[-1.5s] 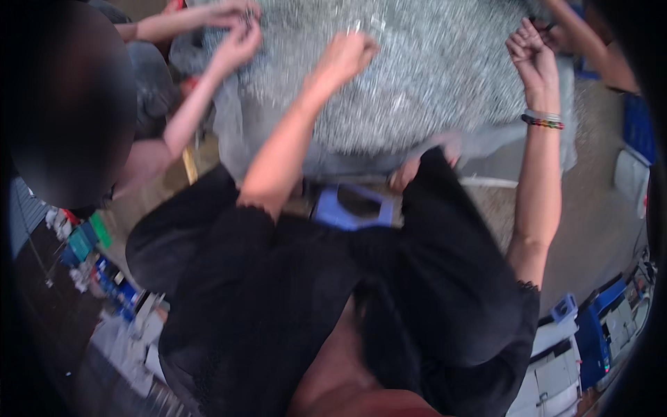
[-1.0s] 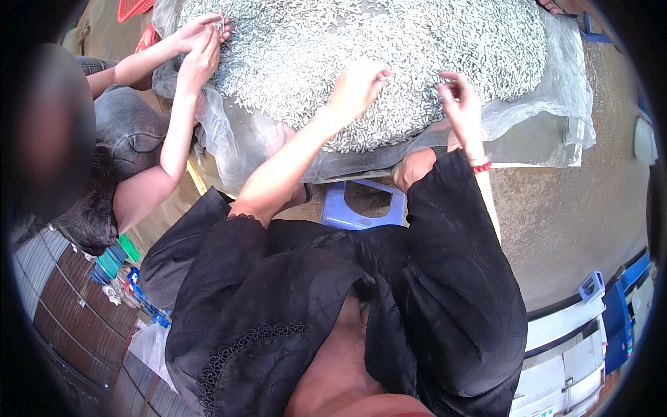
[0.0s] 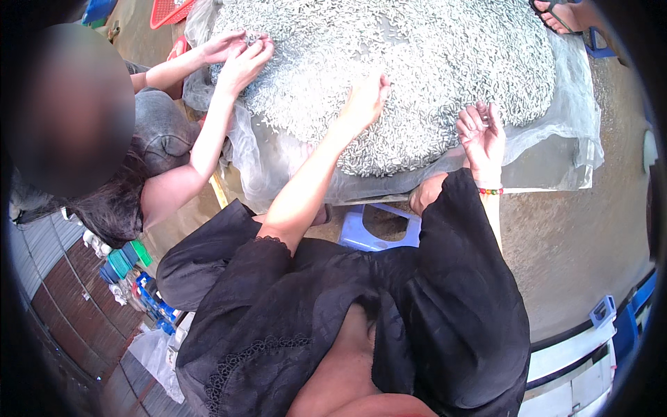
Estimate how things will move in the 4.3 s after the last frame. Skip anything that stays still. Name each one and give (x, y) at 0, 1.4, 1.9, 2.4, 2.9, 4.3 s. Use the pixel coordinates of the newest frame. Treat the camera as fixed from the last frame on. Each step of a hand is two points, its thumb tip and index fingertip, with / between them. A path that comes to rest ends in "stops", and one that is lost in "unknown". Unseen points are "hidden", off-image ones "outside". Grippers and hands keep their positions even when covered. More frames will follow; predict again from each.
bunch of small metal hooks: (485, 119) (445, 120) (457, 117) (437, 112) (442, 124) (450, 131)
left hand: (391, 87)/(386, 83) (392, 66)/(384, 60) (385, 56)/(384, 48) (420, 103)/(419, 96) (419, 108)/(424, 101) (439, 138)/(441, 131)
right hand: (493, 108)/(479, 102) (457, 100)/(428, 93) (469, 100)/(445, 91) (444, 101)/(432, 93) (441, 111)/(435, 106) (456, 122)/(453, 117)

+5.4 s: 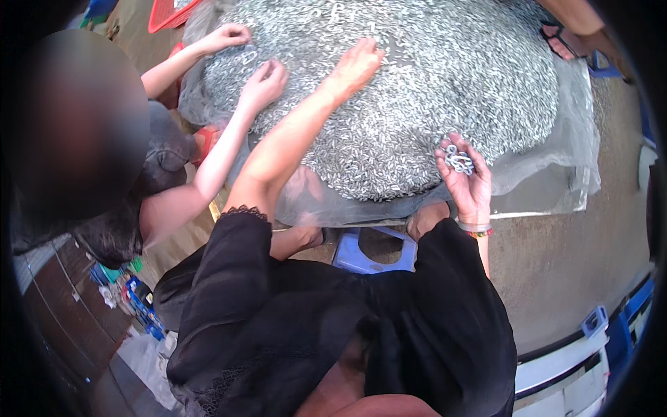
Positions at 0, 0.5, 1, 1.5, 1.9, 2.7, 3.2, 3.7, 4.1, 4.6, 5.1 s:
bunch of small metal hooks: (459, 161) (452, 158) (461, 160) (470, 164) (468, 163) (469, 163) (455, 156) (473, 159) (466, 164) (465, 166) (481, 168)
left hand: (377, 59)/(376, 54) (373, 56)/(370, 51) (389, 91)/(387, 77) (428, 106)/(429, 97) (375, 65)/(374, 59) (374, 75)/(375, 70) (429, 108)/(435, 98) (345, 75)/(341, 69) (395, 86)/(393, 79) (467, 140)/(471, 126) (341, 83)/(340, 77)
right hand: (474, 149)/(451, 134) (469, 151)/(446, 124) (477, 148)/(461, 133) (490, 150)/(471, 137) (485, 150)/(465, 136) (482, 151)/(470, 140) (474, 142)/(452, 128) (486, 146)/(474, 130) (478, 150)/(462, 136) (484, 150)/(467, 139) (491, 149)/(482, 145)

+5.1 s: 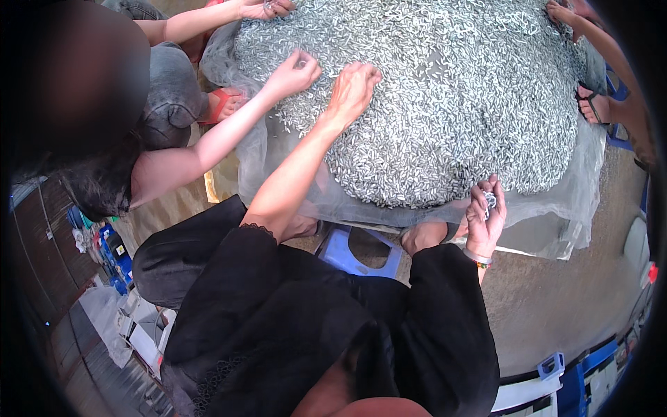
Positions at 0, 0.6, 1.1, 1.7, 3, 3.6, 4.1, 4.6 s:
left hand: (375, 83)/(375, 76) (417, 100)/(417, 92) (405, 118)/(407, 112) (420, 84)/(420, 76) (482, 133)/(486, 116) (448, 98)/(454, 90) (436, 91)/(437, 86) (426, 99)/(427, 100)
right hand: (502, 185)/(495, 179) (497, 185)/(489, 178) (495, 187)/(486, 177) (493, 184)/(483, 170) (497, 183)/(486, 168) (498, 186)/(491, 178) (498, 186)/(490, 174) (443, 164)/(443, 159)

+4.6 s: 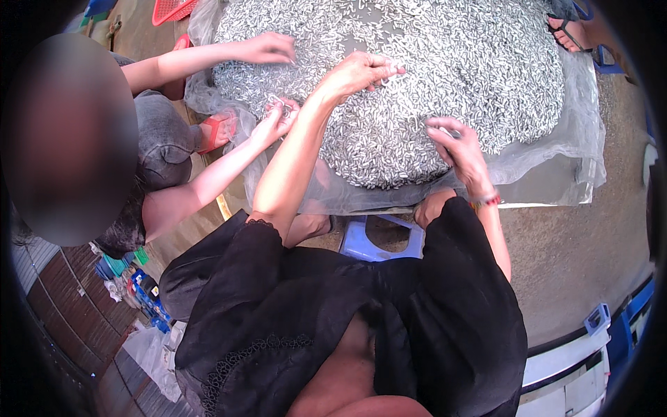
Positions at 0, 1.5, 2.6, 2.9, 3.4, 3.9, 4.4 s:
left hand: (397, 73)/(401, 74) (392, 71)/(385, 64) (401, 68)/(398, 60) (433, 103)/(435, 86) (399, 74)/(398, 65) (432, 105)/(431, 104) (446, 156)/(446, 151)
right hand: (434, 132)/(432, 127) (468, 127)/(450, 116) (466, 131)/(447, 123) (466, 124)/(441, 118) (471, 128)/(457, 126) (464, 128)/(441, 125) (462, 132)/(455, 126)

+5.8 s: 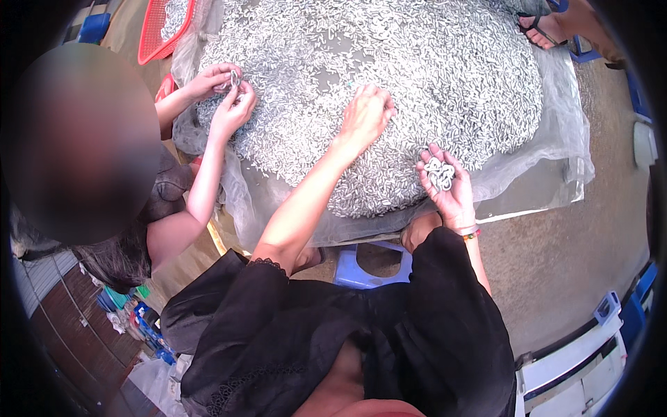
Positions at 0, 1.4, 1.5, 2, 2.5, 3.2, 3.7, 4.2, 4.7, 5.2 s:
bunch of small metal hooks: (440, 174) (453, 170) (454, 172) (449, 173) (445, 171) (457, 175) stops
left hand: (393, 109)/(387, 102) (360, 99)/(358, 88) (363, 101)/(359, 89) (369, 100)/(363, 98) (400, 101)/(397, 91) (424, 105)/(425, 104) (429, 104)/(423, 96) (442, 150)/(445, 141) (368, 85)/(371, 77) (371, 82)/(368, 72)
right hand: (450, 154)/(431, 147) (464, 150)/(453, 148) (465, 152)/(454, 150) (456, 151)/(443, 148) (456, 152)/(440, 147) (468, 155)/(456, 150) (465, 152)/(454, 148) (468, 151)/(450, 143) (468, 152)/(459, 149) (471, 153)/(463, 150)

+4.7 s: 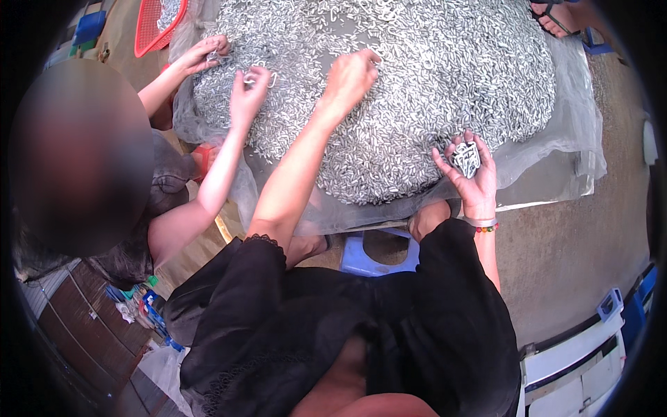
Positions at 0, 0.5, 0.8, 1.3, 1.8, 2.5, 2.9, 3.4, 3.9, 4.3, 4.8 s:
bunch of small metal hooks: (466, 158) (470, 160) (462, 157) (458, 161) (458, 151) (461, 159) (460, 153) (445, 140) (386, 120) hidden hidden
left hand: (373, 67)/(376, 59) (376, 65)/(373, 54) (381, 67)/(376, 62) (424, 81)/(427, 72) (409, 61)/(408, 60) (448, 143)/(452, 137) (425, 128)/(425, 121) (418, 112)/(429, 102) (376, 96)/(393, 84) outside (401, 78)/(400, 72)
right hand: (479, 139)/(470, 136) (482, 141)/(474, 137) (477, 139)/(467, 135) (472, 140)/(456, 129) (478, 139)/(456, 124) (463, 148)/(462, 140) (465, 138)/(460, 137) (457, 119)/(447, 120) (381, 128)/(376, 99) (461, 115)/(459, 95) (463, 94)/(466, 72)

